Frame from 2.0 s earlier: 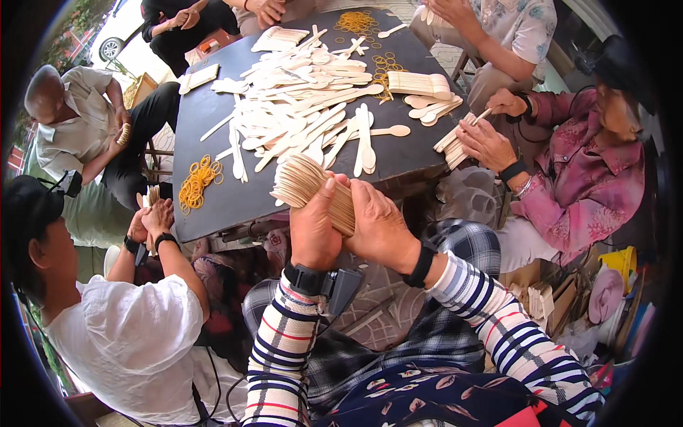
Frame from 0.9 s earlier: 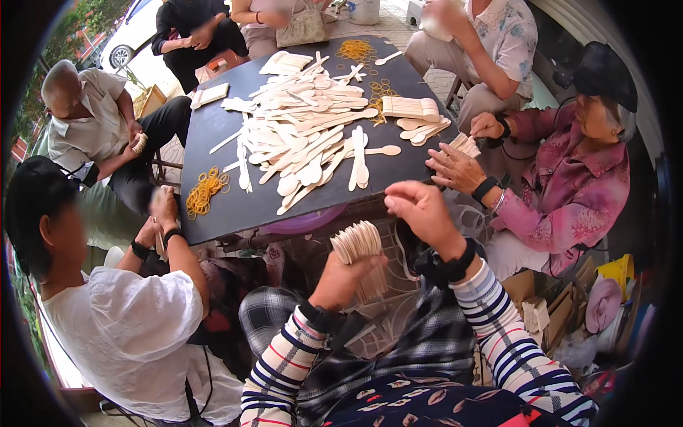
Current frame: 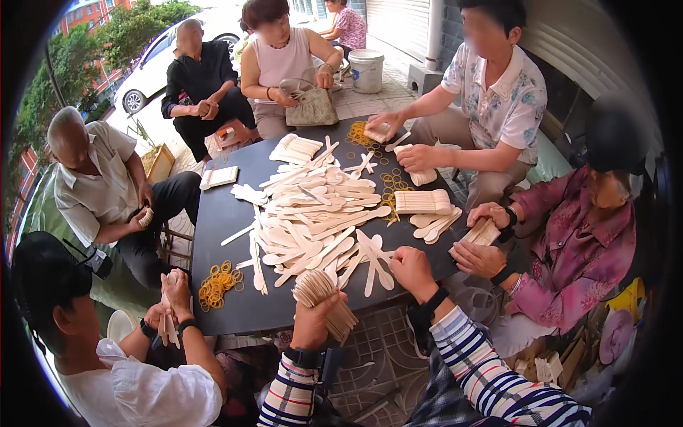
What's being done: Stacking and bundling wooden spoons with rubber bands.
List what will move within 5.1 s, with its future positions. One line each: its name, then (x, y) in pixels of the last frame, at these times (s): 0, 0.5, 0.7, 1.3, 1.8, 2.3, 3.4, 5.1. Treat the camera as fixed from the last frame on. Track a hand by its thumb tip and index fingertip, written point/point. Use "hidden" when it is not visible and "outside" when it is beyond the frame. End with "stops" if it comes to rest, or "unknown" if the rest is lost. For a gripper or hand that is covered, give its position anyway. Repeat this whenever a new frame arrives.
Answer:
stack of wooden spoons: (324, 302) (323, 293) (317, 297) (327, 296) (342, 298) (337, 298) (317, 293) (343, 295)
wooden spoon: (374, 249) (367, 242) (363, 240) (365, 277) (358, 289) hidden hidden hidden
wooden spoon: (378, 268) (378, 268) (378, 268) (378, 268) (378, 268) (378, 268) (377, 239) hidden
left hand: (336, 296)/(334, 289) (336, 289)/(333, 281) (328, 292)/(325, 285) (340, 291)/(339, 283) (354, 297)/(350, 280) (350, 297)/(346, 281) (329, 289)/(327, 280) (356, 298)/(353, 282)
right hand: (393, 259)/(394, 261) (380, 257)/(368, 248) (370, 271)/(359, 245) (364, 261)/(370, 271) (358, 275)/(362, 281) (359, 280)/(354, 281) (394, 260)/(393, 265) (371, 271)/(371, 274)

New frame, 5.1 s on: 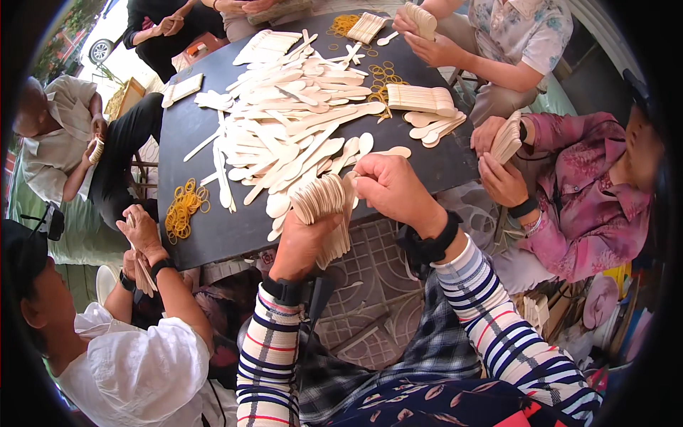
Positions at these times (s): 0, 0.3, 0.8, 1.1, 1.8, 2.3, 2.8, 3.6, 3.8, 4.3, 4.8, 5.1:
stack of wooden spoons: (324, 211) (329, 211) (330, 208) (323, 209) (337, 219) (346, 220) (370, 185) (374, 173) (375, 172) (377, 170) (383, 179) (393, 247)
left hand: (340, 215)/(336, 193) (344, 215)/(343, 195) (345, 213)/(344, 194) (343, 213)/(342, 193) (359, 227)/(357, 203) (370, 230)/(368, 208) (388, 192)/(384, 173) (390, 184)/(386, 169) (391, 184)/(386, 169) (394, 182)/(391, 167) (401, 186)/(396, 172) (407, 246)/(405, 239)
right hand: (360, 180)/(359, 184) (357, 185)/(355, 187) (355, 183)/(345, 184) (349, 186)/(339, 183) (327, 222)/(317, 193) (338, 228)/(321, 206) (371, 203)/(352, 176) (370, 185)/(359, 167) (371, 184)/(360, 166) (373, 182)/(361, 165) (378, 192)/(367, 174) (386, 266)/(377, 248)

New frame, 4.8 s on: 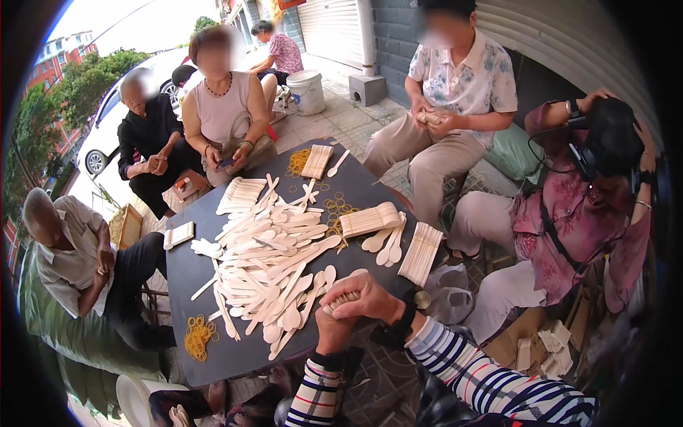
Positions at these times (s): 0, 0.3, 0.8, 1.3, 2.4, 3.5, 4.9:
stack of wooden spoons: (341, 303) (360, 351) (386, 408) (383, 421) outside outside (295, 418)
left hand: (360, 304)/(353, 294) (375, 346)/(372, 342) (397, 408)/(397, 399) (395, 414)/(396, 406) outside/(389, 411) outside/(403, 414) (307, 422)/(299, 405)
right hand: (337, 316)/(327, 304) (353, 366)/(344, 355) (379, 426)/(382, 397) outside/(384, 415) outside outside (210, 397)/(171, 305)

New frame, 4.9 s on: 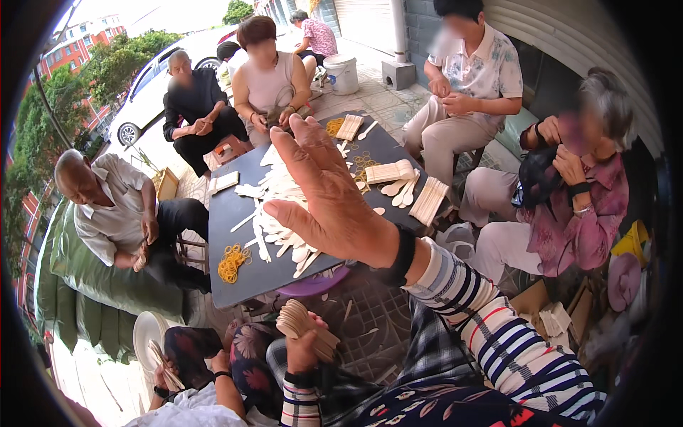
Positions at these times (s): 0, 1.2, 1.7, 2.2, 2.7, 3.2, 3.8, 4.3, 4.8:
stack of wooden spoons: (306, 329) (346, 335) (353, 322) (398, 300) (448, 290) (470, 280) (479, 285) (471, 290) (465, 293)
left hand: (317, 333)/(312, 317) (362, 326)/(359, 306) (381, 329)/(371, 304) (360, 364)/(359, 343) (243, 353)/(243, 350) (286, 399)/(287, 399) (338, 423)/(333, 424) (350, 416)/(338, 413) (336, 408)/(317, 400)
right hand: (269, 206)/(278, 130) (338, 348)/(335, 316) (342, 337)/(348, 302) (383, 301)/(391, 270) (436, 293)/(442, 256) (462, 281)/(466, 246) (472, 285)/(476, 253) (465, 293)/(468, 258) (455, 298)/(459, 264)

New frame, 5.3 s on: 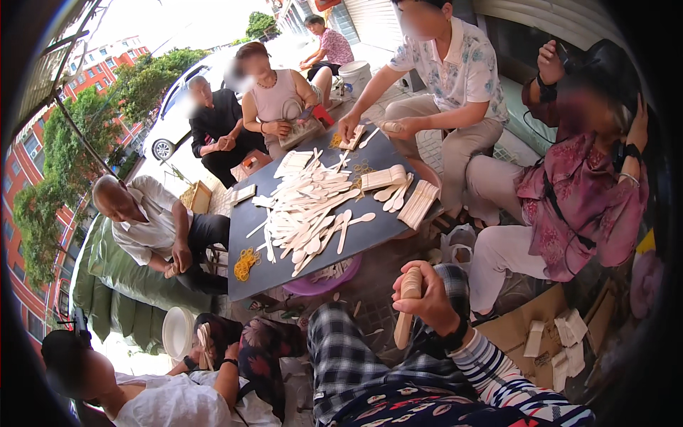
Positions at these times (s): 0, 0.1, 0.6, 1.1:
stack of wooden spoons: (409, 300) (409, 302) (379, 314) (412, 324)
black smartphone: hidden hidden (255, 426) (301, 322)
left hand: (256, 355)/(244, 349) (255, 355)/(242, 349) outside/(262, 421) (275, 334)/(328, 306)
right hand: (396, 305)/(404, 272) (396, 307)/(403, 274) (368, 318)/(370, 285) (402, 329)/(411, 292)

